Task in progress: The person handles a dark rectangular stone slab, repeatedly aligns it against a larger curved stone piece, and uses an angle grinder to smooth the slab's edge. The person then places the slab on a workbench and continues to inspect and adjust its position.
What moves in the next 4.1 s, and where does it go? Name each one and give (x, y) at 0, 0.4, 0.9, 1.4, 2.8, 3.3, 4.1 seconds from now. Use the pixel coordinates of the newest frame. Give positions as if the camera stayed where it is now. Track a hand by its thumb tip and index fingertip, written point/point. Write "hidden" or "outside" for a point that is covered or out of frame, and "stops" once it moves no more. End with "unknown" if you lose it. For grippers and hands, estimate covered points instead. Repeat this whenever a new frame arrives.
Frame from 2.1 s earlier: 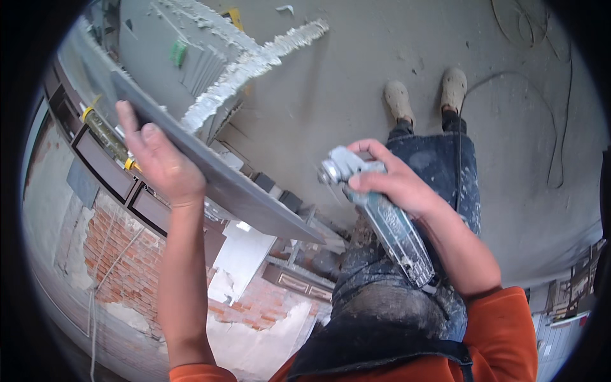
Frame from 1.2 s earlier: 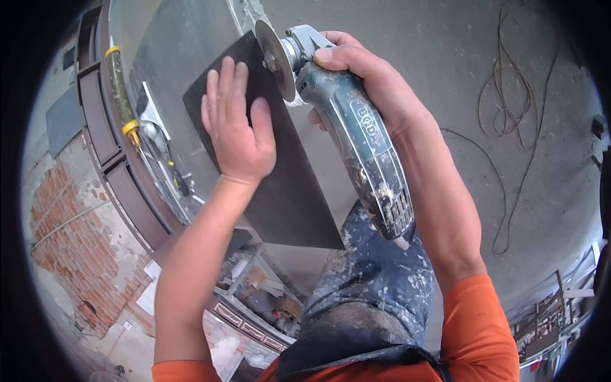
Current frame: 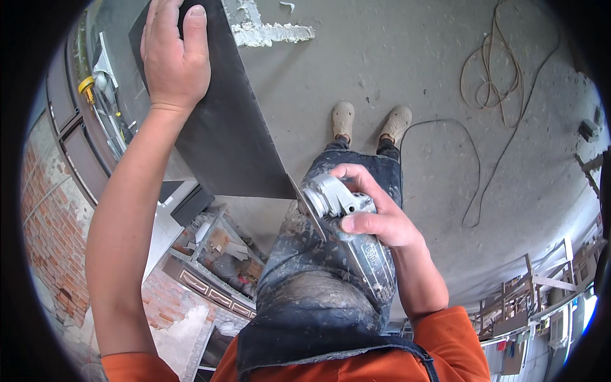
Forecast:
angle grinder: (351, 229) (356, 213) (439, 248) (478, 208) hidden hidden outside
dark rectangular stone slab: (220, 115) (218, 97) (208, 79) (208, 79) (142, 152) hidden hidden
left hand: (191, 13)/outside (213, 10)/outside (358, 155)/(352, 91) (260, 192)/(278, 169) (222, 204)/(229, 191) unknown
right hand: (341, 226)/(330, 172) (349, 180)/(345, 166) (460, 213)/(441, 212) (493, 202)/(471, 188) unknown

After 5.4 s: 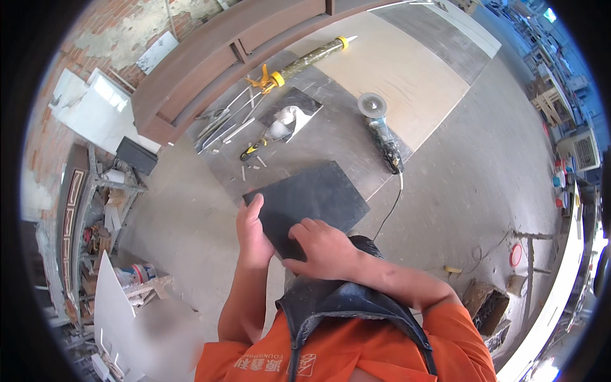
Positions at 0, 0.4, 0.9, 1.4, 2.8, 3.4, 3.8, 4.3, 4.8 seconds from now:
dark rectangular stone slab: (305, 203) (301, 221) (309, 215) (308, 205) hidden hidden hidden (296, 226) (296, 226)
left hand: (258, 195)/(263, 185) (247, 229)/(251, 225) (290, 239)/(285, 215) (334, 219)/(340, 194) outside outside outside outside outside
right hand: (291, 263)/(293, 237) (334, 262)/(338, 255) (362, 319)/(364, 317) (347, 352)/(346, 350) outside outside outside outside outside

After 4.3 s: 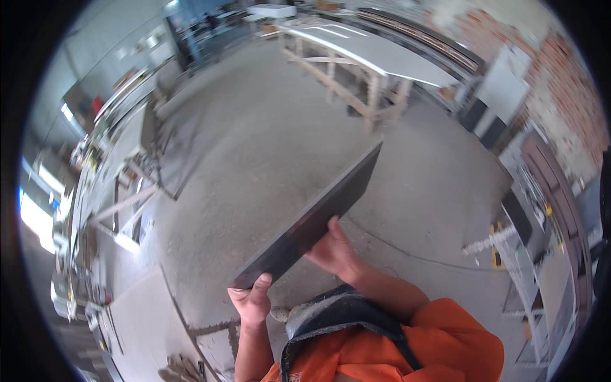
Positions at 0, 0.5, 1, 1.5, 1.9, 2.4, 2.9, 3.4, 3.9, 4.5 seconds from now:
dark rectangular stone slab with taped edge: (310, 220) (461, 155) (491, 115) (502, 94) (498, 83) (494, 71) (488, 64) (485, 65) stops
left hand: (265, 275)/(258, 263) (417, 180)/(415, 167) (461, 112)/(463, 106) (484, 97)/(486, 92) (485, 88)/(486, 83) (483, 75)/(483, 72) (482, 71)/(481, 68) (478, 72)/(477, 70) stops
right hand: (340, 210)/(310, 209) (451, 173)/(430, 164) (490, 145)/(476, 140) (497, 111)/(485, 110) (495, 97)/(485, 97) (491, 81)/(484, 81) (485, 73)/(480, 74) (481, 73)/(476, 75) stops

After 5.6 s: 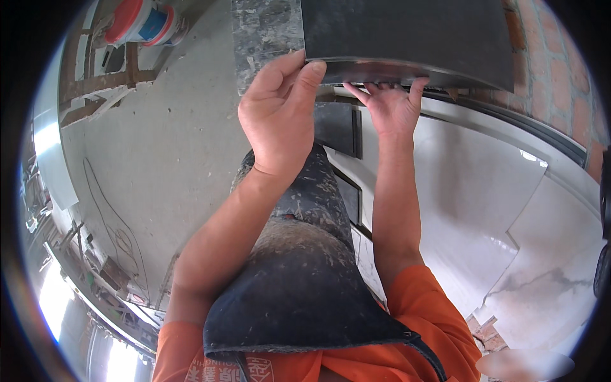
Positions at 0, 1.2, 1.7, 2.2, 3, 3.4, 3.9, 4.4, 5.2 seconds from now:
left hand: (318, 65)/(305, 57) (306, 65)/(299, 57) (323, 63)/(307, 58) (323, 65)/(311, 60) (323, 61)/(313, 59) (321, 60)/(311, 57) (322, 59)/(310, 60) (318, 48)/(309, 59) (327, 109)/(300, 58)

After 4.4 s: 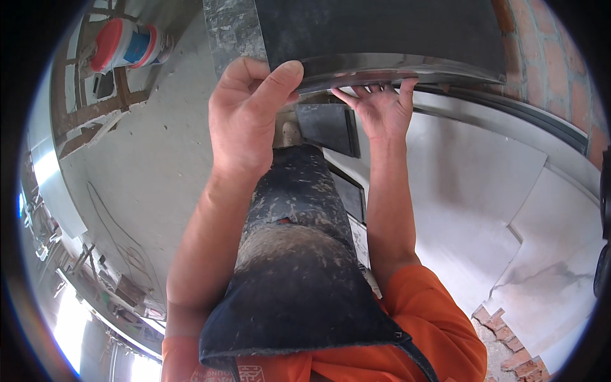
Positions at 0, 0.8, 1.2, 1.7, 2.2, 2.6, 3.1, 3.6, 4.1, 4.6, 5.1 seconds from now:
dark rectangular stone slab with taped edge: (391, 74) (392, 71) (388, 74) (373, 71) (397, 67) (395, 66) (394, 67) (392, 66) (387, 65) (378, 60) (365, 54)
left hand: (290, 66)/(283, 78) (305, 130)/(273, 79) (296, 135)/(264, 77) (461, 71)/(471, 39) (475, 73)/(461, 54) (473, 69)/(457, 49) (470, 63)/(456, 42) (457, 56)/(468, 26) (370, 51)/(403, 12) (255, 78)/(275, 15) (250, 67)/outside
right hand: (418, 81)/(375, 63) (422, 81)/(377, 62) (418, 80)/(373, 64) (396, 72)/(365, 61) (385, 66)/(363, 62) stops

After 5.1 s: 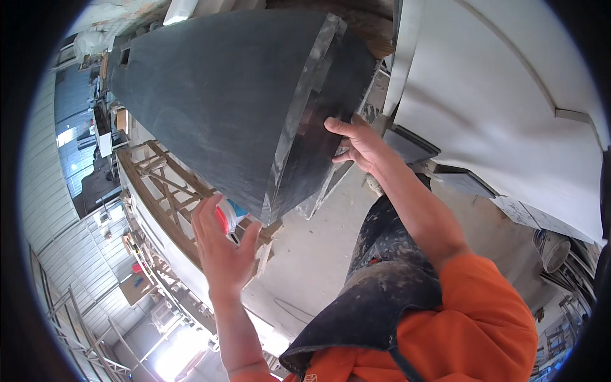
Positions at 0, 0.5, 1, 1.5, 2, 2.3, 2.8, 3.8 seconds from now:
dark rectangular stone slab with taped edge: (320, 119) (320, 120) (320, 123) (322, 123) (320, 123) (314, 126) (335, 129) (344, 104)
left hand: (257, 224)/(220, 193) (315, 82)/(274, 31) (328, 39)/(285, 5) (326, 16)/(293, 1) (320, 27)/(328, 16) (312, 41)/(310, 7) (279, 243)/(258, 223) (316, 240)/(276, 225)
right hand: (324, 121)/(334, 113) (320, 124)/(331, 112) (318, 124)/(331, 114) (318, 125)/(331, 112) (317, 124)/(331, 111) (320, 124)/(328, 113) (343, 111)/(336, 115) (344, 102)/(345, 104)

